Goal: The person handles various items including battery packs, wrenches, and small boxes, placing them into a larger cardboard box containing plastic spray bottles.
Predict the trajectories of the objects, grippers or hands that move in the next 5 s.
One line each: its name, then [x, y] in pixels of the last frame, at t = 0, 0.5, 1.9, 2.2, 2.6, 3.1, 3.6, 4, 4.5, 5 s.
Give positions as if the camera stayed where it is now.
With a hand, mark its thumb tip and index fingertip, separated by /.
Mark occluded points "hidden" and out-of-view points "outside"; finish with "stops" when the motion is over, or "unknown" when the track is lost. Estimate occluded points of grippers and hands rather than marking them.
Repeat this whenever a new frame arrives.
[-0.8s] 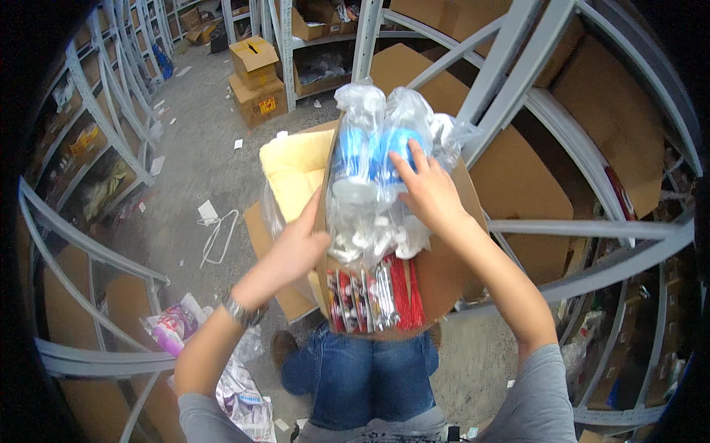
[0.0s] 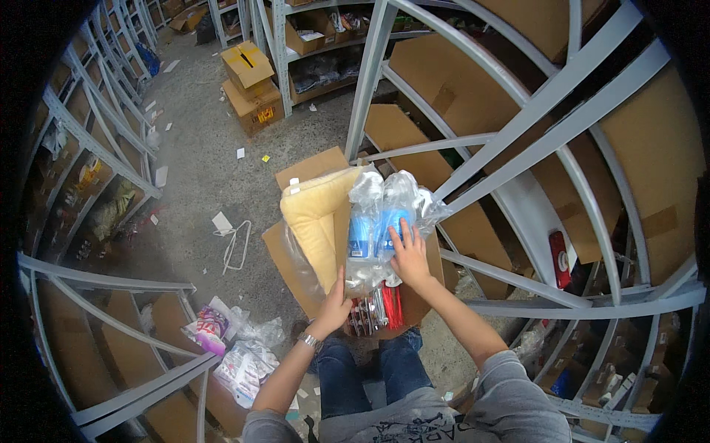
cardboard box of spray bottles and battery packs: [388, 260] [386, 258] [388, 251] [385, 250] [384, 249] [395, 255] [416, 288] [446, 333] [477, 423] outside
left hand: [347, 300]/[338, 266] [344, 302]/[336, 269] [347, 299]/[339, 265] [346, 300]/[336, 267] [342, 266]/[332, 248] [339, 257]/[334, 253] [355, 291]/[344, 283] [364, 335]/[348, 319] [437, 396]/[430, 374] [522, 412]/[522, 396]
right hand: [394, 259]/[391, 229] [391, 255]/[381, 229] [402, 264]/[399, 262] [423, 264]/[432, 249] [421, 264]/[425, 265] [440, 263]/[443, 263] [474, 298]/[476, 295] [501, 364]/[500, 357] outside outside

